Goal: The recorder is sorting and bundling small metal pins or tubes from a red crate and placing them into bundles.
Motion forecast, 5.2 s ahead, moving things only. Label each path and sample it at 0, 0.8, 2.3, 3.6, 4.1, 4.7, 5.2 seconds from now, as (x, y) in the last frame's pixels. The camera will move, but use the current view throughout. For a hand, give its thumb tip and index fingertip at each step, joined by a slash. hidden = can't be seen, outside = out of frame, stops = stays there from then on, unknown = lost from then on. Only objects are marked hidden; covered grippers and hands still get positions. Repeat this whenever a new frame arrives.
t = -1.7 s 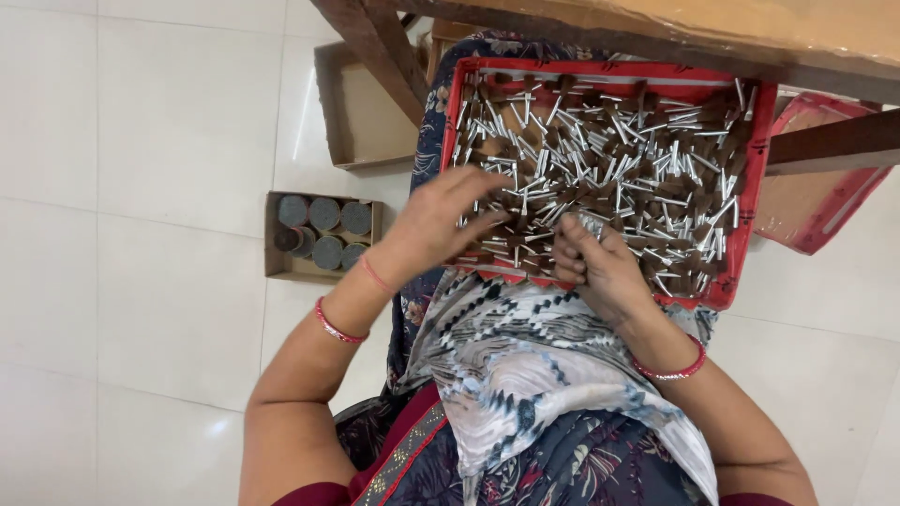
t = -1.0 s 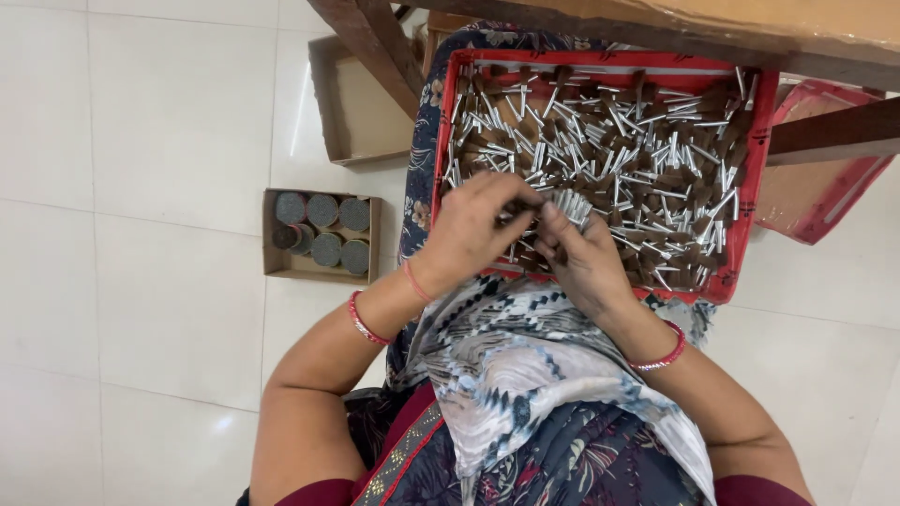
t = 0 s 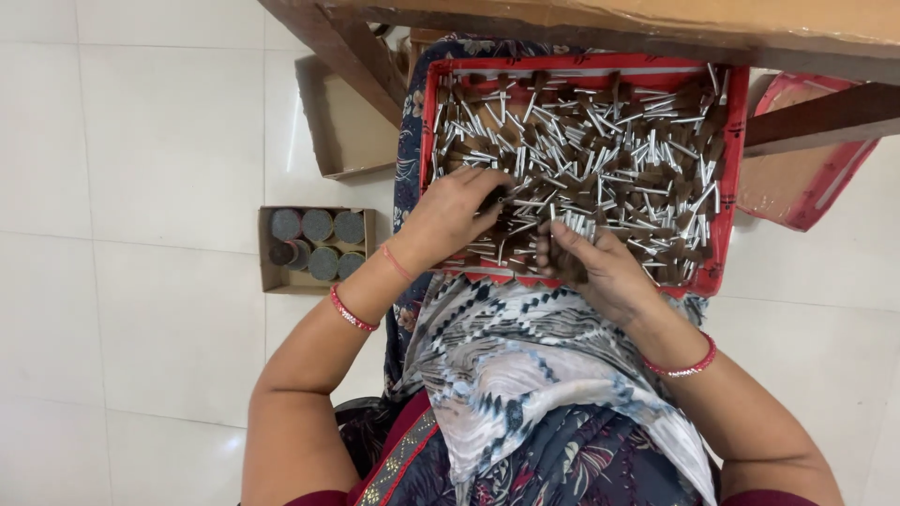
bundle of silver tubes with brown bristles: (571, 232) (575, 204) (587, 189) (574, 221) (645, 205) (591, 205) (574, 217)
left hand: (494, 215)/(507, 182) (520, 208)/(526, 172) (555, 262)/(566, 235) (536, 238)/(533, 220) (532, 227)/(535, 215) (537, 216)/(528, 200) (569, 267)/(608, 161)
right hand: (562, 222)/(545, 228) (559, 201)/(546, 193) (576, 188)/(557, 178) (561, 218)/(556, 228) (633, 199)/(621, 203) (579, 202)/(562, 199) (563, 210)/(547, 203)

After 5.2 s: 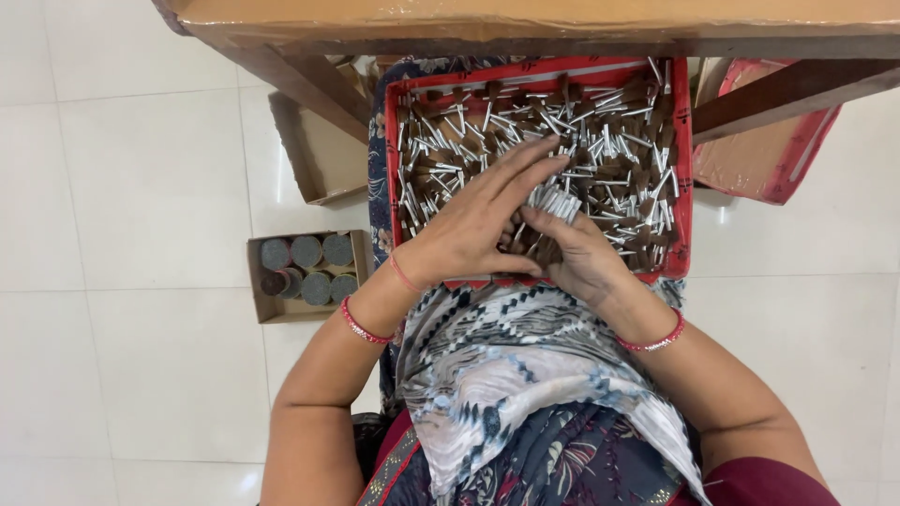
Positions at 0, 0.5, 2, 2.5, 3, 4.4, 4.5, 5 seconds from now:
bundle of silver tubes with brown bristles: (551, 215) (570, 197) (644, 225) (662, 230) (634, 215) (627, 223) (637, 218) (643, 192)
left hand: (542, 265)/(563, 159) (535, 239)/(520, 211) (622, 211)/(644, 195) (622, 174)/(642, 159) (601, 233)/(635, 217) (605, 147)/(608, 119) (614, 123)/(612, 97) (611, 184)/(613, 165)
right hand: (539, 209)/(525, 203) (568, 167)/(547, 174) (650, 201)/(622, 209) (647, 228)/(638, 230) (630, 205)/(612, 206) (605, 222)/(593, 219) (616, 214)/(607, 213) (633, 181)/(621, 170)

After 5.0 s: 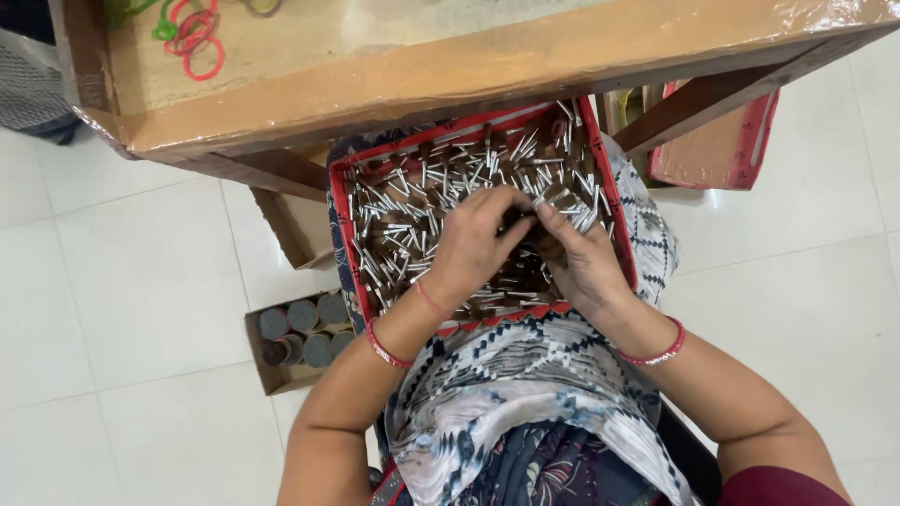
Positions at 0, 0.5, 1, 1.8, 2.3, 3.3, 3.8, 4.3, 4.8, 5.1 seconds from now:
bundle of silver tubes with brown bristles: (562, 219) (545, 221) (523, 235) (519, 226) (568, 238) (528, 276) (514, 277) (551, 241) (528, 263) (518, 257)
left hand: (527, 221)/(522, 204) (467, 230)/(468, 216) (482, 234)/(491, 212) (482, 239)/(477, 220) (551, 156)/(548, 121) (526, 320)/(540, 253) (481, 271)/(485, 253) (460, 253)/(450, 236) (471, 251)/(466, 230) (481, 310)/(491, 293)
right hand: (549, 213)/(541, 202) (523, 211)/(520, 205) (494, 244)/(494, 227) (505, 235)/(496, 227) (547, 239)/(545, 235) (511, 282)/(503, 260) (494, 290)/(492, 284) (530, 245)/(524, 241) (514, 256)/(506, 257) (505, 259)/(498, 258)

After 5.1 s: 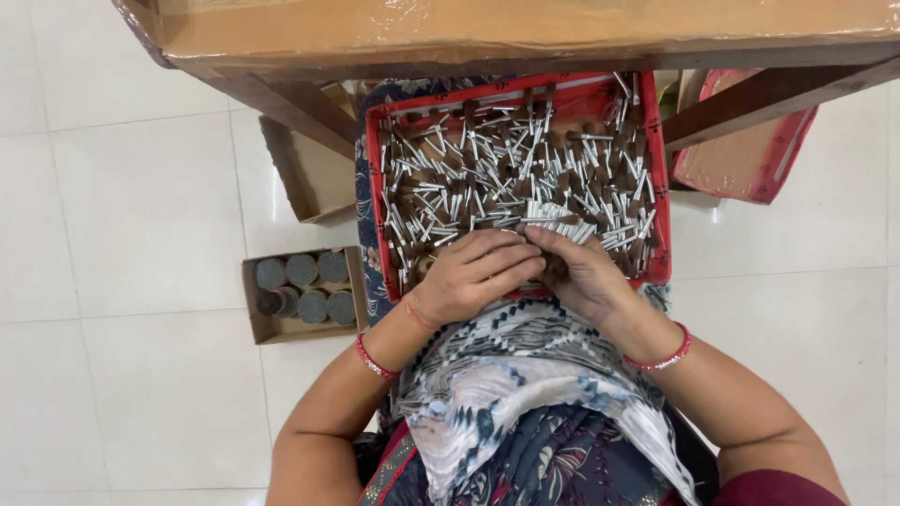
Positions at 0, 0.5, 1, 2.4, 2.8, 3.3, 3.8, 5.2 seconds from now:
bundle of silver tubes with brown bristles: (557, 231) (551, 235) (543, 277) (639, 208) (578, 221) (567, 231) (577, 220) (584, 225)
left hand: (521, 275)/(539, 258) (513, 233)/(516, 211) (536, 315)/(558, 252) (529, 224)/(528, 202) (539, 237)/(529, 206) (520, 258)/(542, 237) (516, 233)/(508, 209) (517, 197)/(506, 181)
right hand: (543, 231)/(534, 230) (530, 244)/(525, 227) (518, 285)/(507, 262) (614, 202)/(614, 187) (555, 223)/(549, 212) (556, 222)/(543, 219) (551, 223)/(547, 212) (555, 234)/(554, 220)

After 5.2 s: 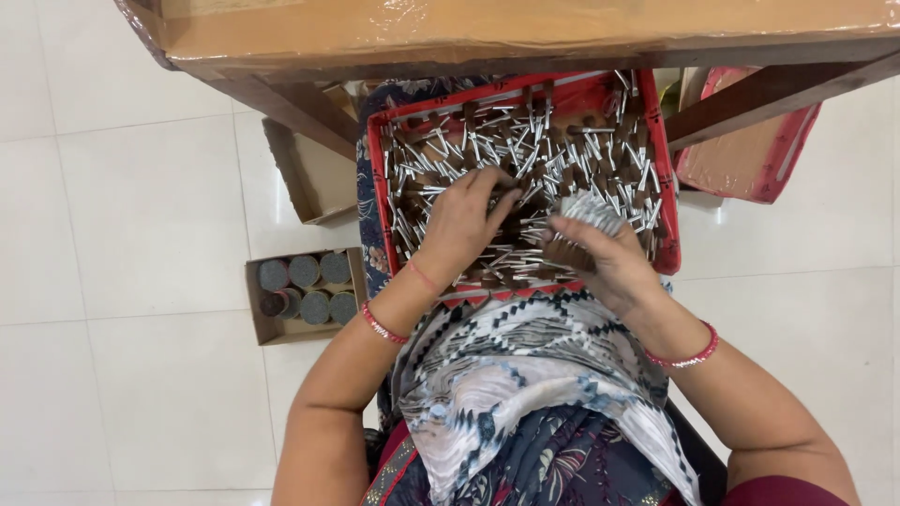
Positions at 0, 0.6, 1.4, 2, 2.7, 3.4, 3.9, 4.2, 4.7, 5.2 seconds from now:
bundle of silver tubes with brown bristles: (584, 224) (594, 206) (573, 214) (563, 227) (574, 217) (517, 273) (681, 185) (642, 200) (653, 190) (665, 190)
left hand: (516, 197)/(504, 181) (539, 222)/(529, 202) (541, 236)/(533, 207) (550, 282)/(554, 266) (516, 240)/(515, 226) (521, 311)/(550, 242) (546, 243)/(554, 204) (547, 225)/(550, 202) (575, 252)/(595, 223) (552, 244)/(557, 224)
right hand: (555, 233)/(553, 219) (579, 203)/(576, 186) (550, 217)/(549, 206) (553, 225)/(546, 223) (555, 225)/(549, 213) (495, 282)/(489, 247) (643, 192)/(642, 177) (619, 199)/(618, 181) (628, 192)/(622, 179) (636, 195)/(636, 183)

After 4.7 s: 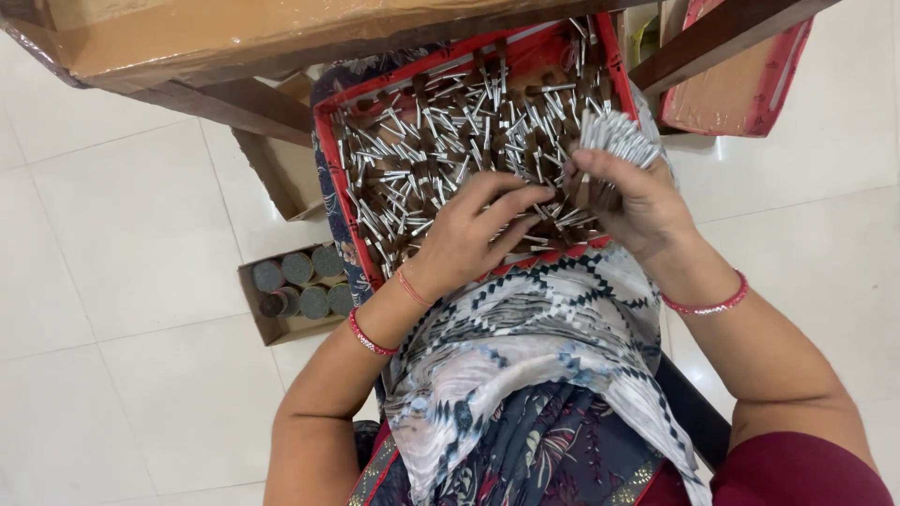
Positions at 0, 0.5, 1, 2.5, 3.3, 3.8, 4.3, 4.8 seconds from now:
bundle of silver tubes with brown bristles: (612, 152) (623, 150) (546, 190) (535, 203) (536, 199) (530, 216) (512, 253) (726, 109)
left hand: (535, 231)/(549, 199) (518, 224)/(520, 201) (503, 235)/(522, 208) (495, 192)/(501, 172) (520, 236)/(510, 142) (526, 265)/(540, 175) (517, 289)/(537, 228) (560, 241)/(584, 221)
right hand: (585, 158)/(580, 144) (593, 160)/(593, 147) (536, 195)/(525, 183) (506, 229)/(509, 194) (517, 212)/(508, 190) (517, 228)/(509, 205) (491, 265)/(478, 233) (669, 137)/(680, 101)

